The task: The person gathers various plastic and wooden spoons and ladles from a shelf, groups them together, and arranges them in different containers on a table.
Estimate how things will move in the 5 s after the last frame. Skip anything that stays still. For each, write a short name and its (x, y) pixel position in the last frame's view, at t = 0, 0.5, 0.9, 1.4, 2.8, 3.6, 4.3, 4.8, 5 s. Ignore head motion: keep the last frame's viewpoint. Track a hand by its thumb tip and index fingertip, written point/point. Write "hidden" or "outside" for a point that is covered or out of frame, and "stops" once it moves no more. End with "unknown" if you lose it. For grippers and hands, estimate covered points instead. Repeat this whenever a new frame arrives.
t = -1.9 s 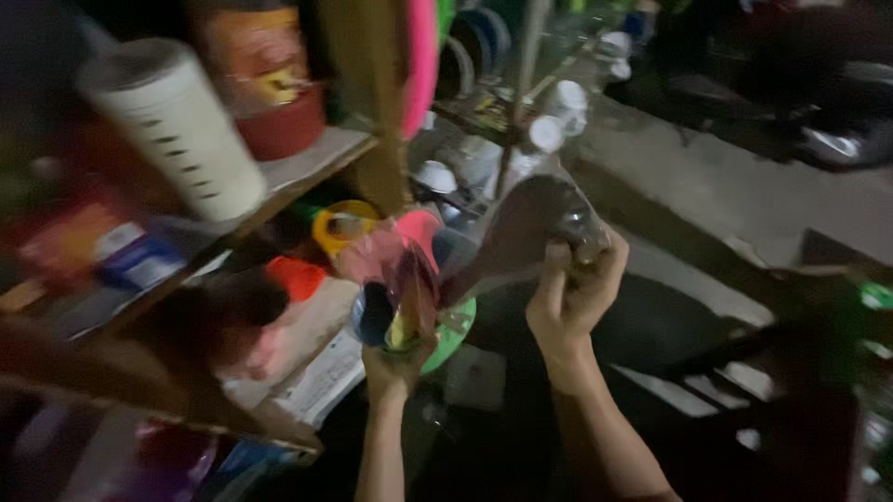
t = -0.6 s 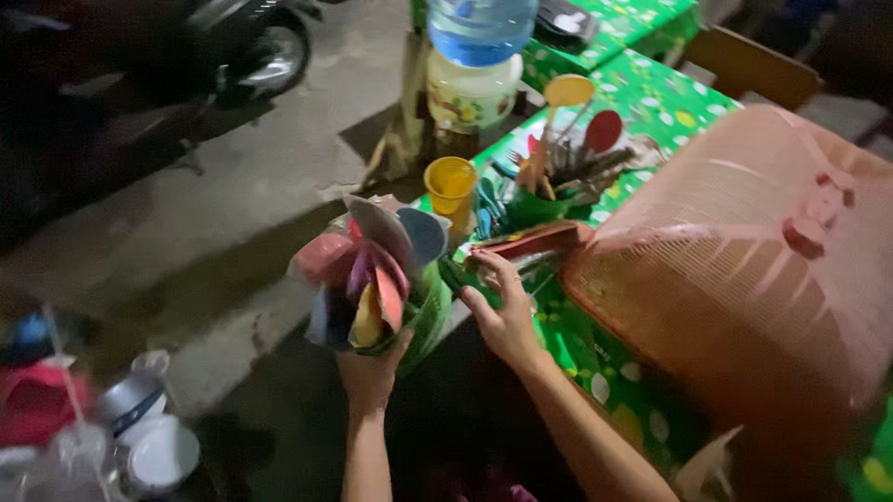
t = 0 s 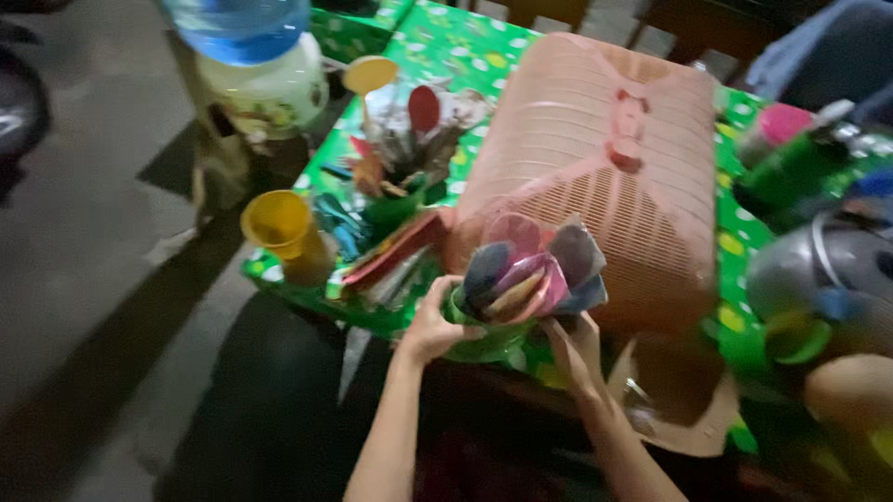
green utensil basket with spoons: (505, 314) (495, 274) (476, 275) (470, 292) (472, 251) (490, 257) stops
pink and yellow rice paddles: (393, 254) (393, 254) (390, 198) (393, 199) (396, 158) (422, 171) (459, 214) (481, 215) (463, 207)
brown and red rice paddles: hidden hidden hidden hidden (453, 168) (537, 223) (614, 279) (529, 219) (531, 237)
left hand: (483, 333)/(467, 282) (466, 285)/(464, 242) (390, 217)/(370, 195) (392, 226)/(378, 215) (445, 207)/(442, 209) (462, 217)/(463, 224) (469, 240)/(459, 207) (482, 243)/(467, 222) (473, 230)/(466, 202)
right hand: (541, 315)/(542, 308) (519, 303)/(522, 298) (475, 305)/(474, 301) (418, 302)/(423, 287) (466, 275)/(480, 251) (525, 241)/(537, 227) (591, 282)/(589, 276) (517, 241)/(528, 226) (516, 259)/(533, 240)

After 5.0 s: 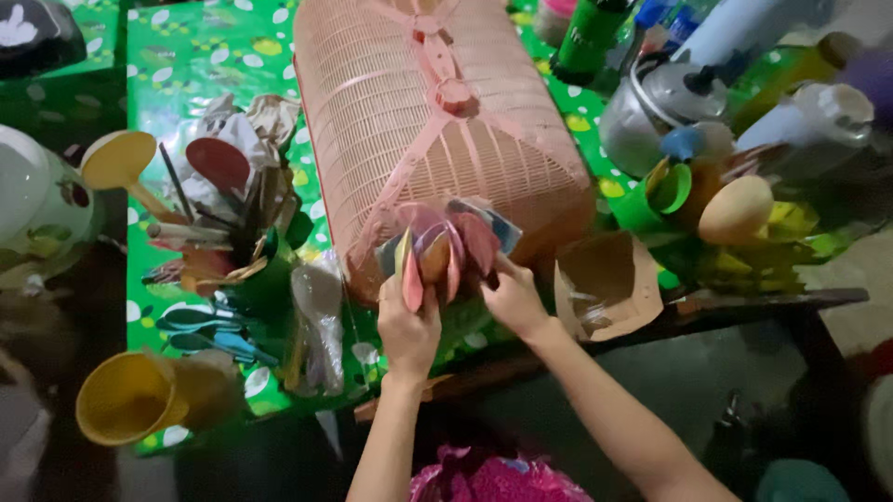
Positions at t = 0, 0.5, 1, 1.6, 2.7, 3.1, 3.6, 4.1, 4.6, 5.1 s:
green utensil basket with spoons: (449, 282) (462, 304) (458, 316) (454, 323) stops
pink and yellow rice paddles: (409, 275) (428, 294) stops
brown and red rice paddles: (477, 247) (501, 291) stops
white wrapped rice paddle: (320, 321) (320, 321) (320, 321) (296, 311) (255, 332) (247, 326) (257, 333) (273, 350) (282, 366) (300, 308)
purple and green wrapped paddles: hidden hidden hidden (320, 337) (317, 317) (318, 320) (328, 328) (348, 338) (368, 342) (384, 319)
yellow wrapped rice paddle: hidden hidden hidden hidden (341, 348) (340, 349) (349, 358) (370, 344) hidden hidden
left hand: (429, 285)/(403, 265) (428, 308)/(407, 285) (370, 343)/(347, 314) (317, 338)/(281, 332) (317, 353)/(311, 337) (312, 355)/(306, 339) (327, 369)/(316, 344) (352, 379)/(351, 361) (368, 389)/(371, 376) (376, 351)/(380, 330)
right hand: (475, 273)/(477, 246) (472, 321)/(481, 315) (483, 340)/(485, 326) (440, 378)/(438, 368) (345, 334)/(325, 335) (362, 326)/(344, 339) (367, 358)/(334, 356) (395, 377)/(371, 350) (385, 426)/(372, 360) (389, 437)/(389, 341)

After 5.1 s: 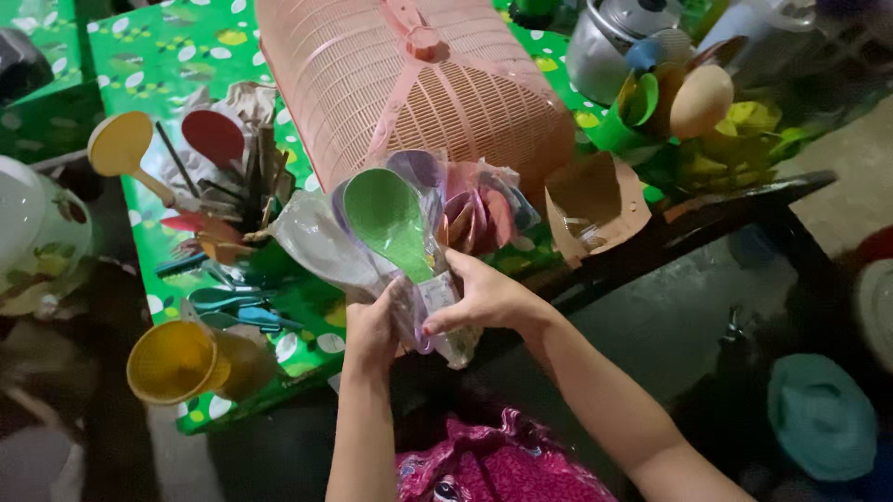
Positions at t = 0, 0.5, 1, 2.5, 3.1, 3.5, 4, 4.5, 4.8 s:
green utensil basket with spoons: (467, 234) (467, 234) (467, 234) (473, 258) (594, 223) (686, 196) (758, 144) (772, 123) (778, 121)
white wrapped rice paddle: (324, 248) (336, 247) (324, 247) (407, 239) (560, 160) (681, 142) (748, 88) (743, 87) (734, 97)
purple and green wrapped paddles: (402, 244) (433, 231) (561, 207) (608, 217) (702, 212) (779, 196) (882, 111) (873, 70) outside
yellow wrapped rice paddle: hidden hidden hidden hidden hidden hidden hidden (821, 52) outside
left hand: (399, 280)/(398, 266) (375, 262)/(376, 232) (379, 238)/(371, 228) (469, 255)/(475, 235) (587, 233)/(561, 200) (700, 179)/(684, 174) (749, 122)/(740, 107) (763, 112)/(743, 88) (758, 118)/(732, 97)
right hand: (426, 332)/(410, 259) (457, 299)/(446, 226) (558, 268)/(549, 214) (561, 253)/(561, 243) (663, 246)/(657, 250) (738, 238)/(727, 234) (818, 151)/(799, 152) (806, 124)/(793, 110) (866, 109)/(858, 97)

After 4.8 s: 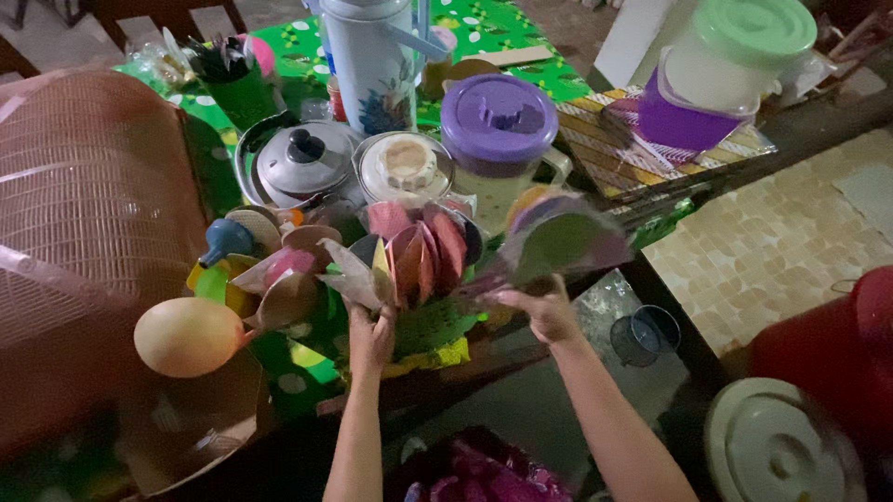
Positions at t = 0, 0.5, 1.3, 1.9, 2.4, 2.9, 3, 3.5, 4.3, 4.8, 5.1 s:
white wrapped rice paddle: (356, 279) (366, 287) (373, 287) (377, 289) (376, 283) (385, 284) (384, 286) (389, 284) (356, 272) (377, 273) (367, 268)
purple and green wrapped paddles: (547, 248) (480, 237) (467, 251) (460, 258) stops
yellow wrapped rice paddle: (527, 206) (484, 189) (487, 237) (481, 220) (569, 259) (437, 286) (442, 281) (438, 277) (407, 284) stops
left hand: (386, 304)/(360, 275) (396, 306)/(382, 291) (401, 309)/(396, 294) (395, 309)/(374, 291) (396, 299)/(368, 283) (402, 306)/(371, 289) (402, 308)/(374, 289) (402, 313)/(378, 292) (375, 301)/(349, 279) (393, 282)/(382, 257) (382, 277)/(371, 249)
right hand: (502, 302)/(502, 281) (453, 270)/(467, 247) (461, 286)/(465, 267) (484, 242)/(490, 236) (559, 264)/(547, 258) (441, 299)/(446, 266) (438, 293)/(447, 262) (452, 290)/(448, 272) (412, 320)/(423, 302) (427, 289)/(437, 249) (429, 308)/(425, 247)

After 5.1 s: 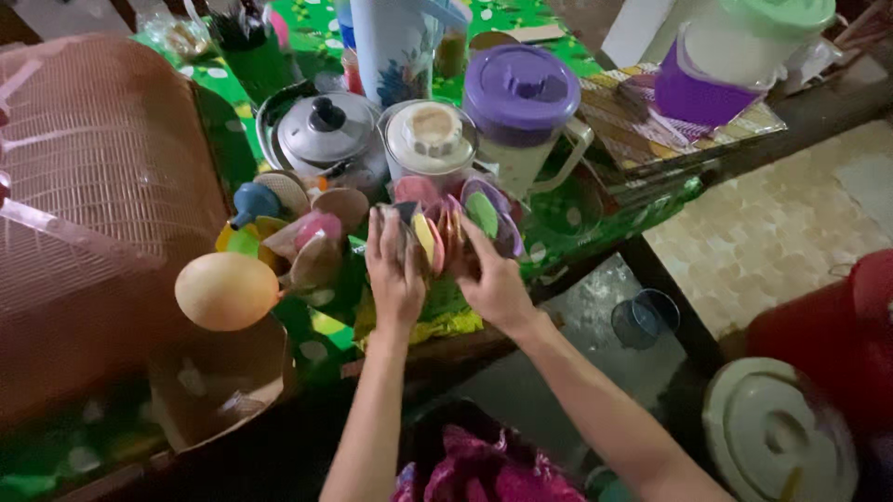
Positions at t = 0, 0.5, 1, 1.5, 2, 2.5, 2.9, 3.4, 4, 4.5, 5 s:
white wrapped rice paddle: (398, 240) (409, 256) stops
bright pink rice paddle: (317, 231) (317, 231) (317, 231) (312, 258) (308, 225) (306, 219) (379, 187) (453, 287) (508, 264) (546, 255) (485, 250)
left hand: (413, 249)/(403, 221) (442, 297)/(388, 256) (434, 301)/(401, 276) (439, 301)/(401, 279) (429, 307)/(397, 271) (433, 299)/(399, 267) (428, 297)/(401, 270) (429, 297)/(396, 271) (427, 300)/(401, 272) (422, 300)/(394, 268) (421, 303)/(382, 279)
right hand: (460, 277)/(459, 217) (343, 201)/(340, 177) (343, 216)/(344, 197) (332, 255)/(327, 245) (325, 211)/(315, 192) (308, 217)/(297, 184) (404, 151)/(404, 138) (474, 300)/(460, 273) (539, 266)/(535, 241) (575, 255)/(576, 237) (478, 256)/(487, 245)

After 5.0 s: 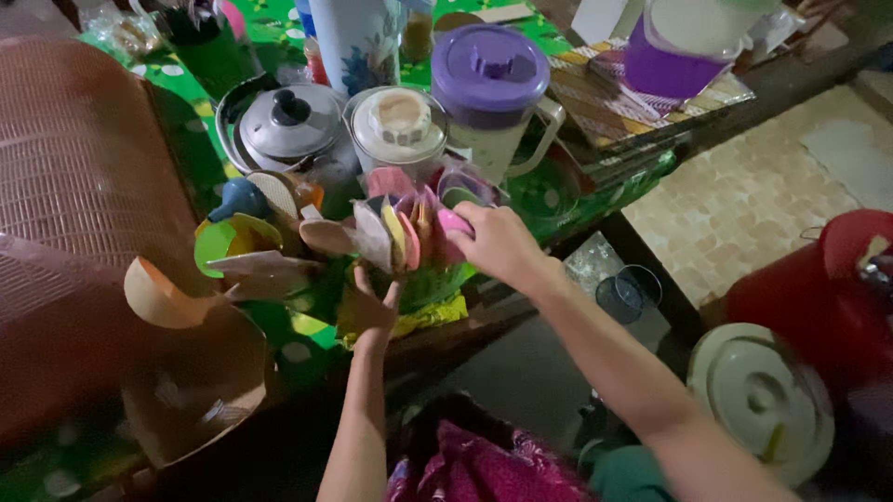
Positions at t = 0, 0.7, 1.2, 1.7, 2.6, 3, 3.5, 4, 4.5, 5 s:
cream textured rice paddle: (275, 198) (275, 198) (266, 192) (277, 192) (292, 149) (334, 136) (365, 112) (424, 116) (467, 148) (499, 154)
left hand: (399, 287)/(356, 266) (389, 285)/(341, 264) (344, 287)/(310, 271) (298, 283)/(258, 270) (261, 192)/(211, 185) (264, 209)/(240, 191) (327, 198)/(317, 183) (341, 201)/(378, 224) (380, 231)/(426, 241) (419, 290)/(427, 256)
right hand: (448, 234)/(457, 222) (305, 233)/(329, 223) (268, 196)/(269, 176) (273, 157)/(266, 168) (326, 138)/(305, 138) (383, 121)/(364, 121) (434, 44)/(413, 31) (468, 53)/(474, 24) (502, 85)/(499, 64) (529, 99)/(532, 79)

